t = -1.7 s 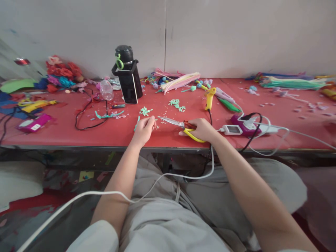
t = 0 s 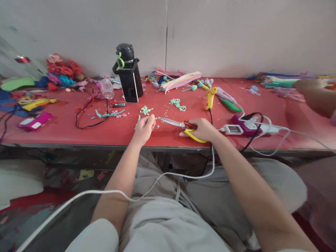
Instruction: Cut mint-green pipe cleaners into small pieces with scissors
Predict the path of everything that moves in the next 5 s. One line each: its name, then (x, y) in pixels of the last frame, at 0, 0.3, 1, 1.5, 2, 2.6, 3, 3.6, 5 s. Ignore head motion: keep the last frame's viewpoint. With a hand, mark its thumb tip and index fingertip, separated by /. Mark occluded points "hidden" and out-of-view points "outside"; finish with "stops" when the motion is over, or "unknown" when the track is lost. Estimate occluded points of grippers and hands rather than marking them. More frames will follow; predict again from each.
red and yellow handled scissors: (184, 125) (184, 126) (183, 125) (184, 125) (184, 125) (184, 125) (184, 125) (184, 125) (178, 117)
left hand: (121, 109)/(116, 122) (122, 109)/(116, 122) (122, 109)/(117, 122) (121, 110)/(117, 122) (121, 109)/(116, 122) (121, 109)/(116, 123) (121, 110)/(116, 123) (121, 110)/(116, 123) (113, 96)/(103, 102)
right hand: (144, 129)/(161, 125) (144, 129)/(161, 126) (144, 129)/(161, 125) (145, 129)/(162, 125) (144, 128)/(161, 125) (144, 130)/(161, 126) (144, 130)/(161, 126) (144, 128)/(161, 126) (155, 117)/(160, 118)

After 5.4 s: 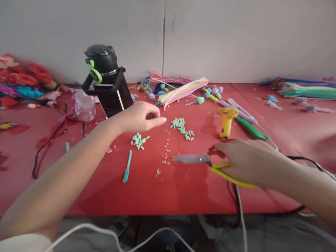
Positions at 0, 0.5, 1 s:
red and yellow handled scissors: (207, 160) (220, 179) (218, 182)
left hand: (131, 118)/(120, 122) (128, 151)/(113, 159) (114, 176)/(110, 179)
right hand: (183, 157)/(184, 155) (180, 171)/(182, 164) (186, 174)/(173, 165)

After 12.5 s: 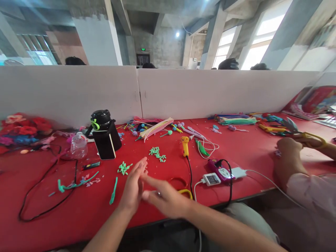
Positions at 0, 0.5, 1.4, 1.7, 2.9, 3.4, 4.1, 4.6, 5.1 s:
long teal-green pipe cleaner: (114, 190) (114, 190) (119, 180) (119, 177) (148, 176) (139, 165) (142, 156) (139, 147) (148, 148)
pink hair straightener: (195, 133) (195, 133) (195, 133) (195, 133) (195, 133) (187, 129) (189, 113) (154, 168) (150, 174)
left hand: (106, 157)/(111, 153) (88, 164)/(100, 154) (79, 195)/(73, 198) (75, 194)/(72, 197) (113, 174)/(113, 173) (99, 166)/(99, 165) (101, 159)/(100, 157) (100, 156)/(98, 152) (108, 158)/(105, 154)
right hand: (108, 193)/(102, 173) (93, 241)/(92, 184) (130, 184)/(131, 187) (132, 182)/(133, 187) (118, 177)/(116, 178) (166, 129)/(169, 131) (160, 118)/(160, 123) (132, 166)/(133, 169) (130, 170)/(134, 176)

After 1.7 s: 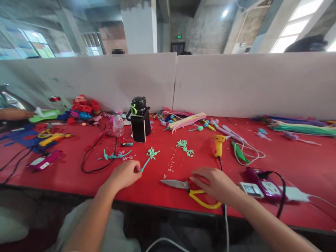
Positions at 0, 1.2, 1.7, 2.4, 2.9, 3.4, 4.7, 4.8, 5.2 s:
long teal-green pipe cleaner: (145, 165) (183, 173) (174, 154) (179, 148) (184, 141) (195, 145) (196, 146) (194, 147) (203, 148)
pink hair straightener: (227, 132) (227, 132) (238, 132) (253, 111) (205, 160) (201, 164) (234, 151) (225, 156) (210, 164)
left hand: (104, 168)/(102, 170) (140, 161)/(139, 160) (127, 150)/(126, 150) (131, 143)/(128, 142) (133, 140)/(129, 137) (140, 144)/(135, 140) (137, 142)/(132, 139) (137, 142)/(132, 139) (141, 144)/(135, 140)
right hand: (158, 173)/(158, 178) (144, 165)/(142, 165) (204, 128)/(207, 131) (200, 113)/(199, 119) (162, 157)/(162, 161) (160, 161)/(162, 168) (185, 151)/(180, 158) (177, 155)/(174, 160) (165, 160)/(167, 168)

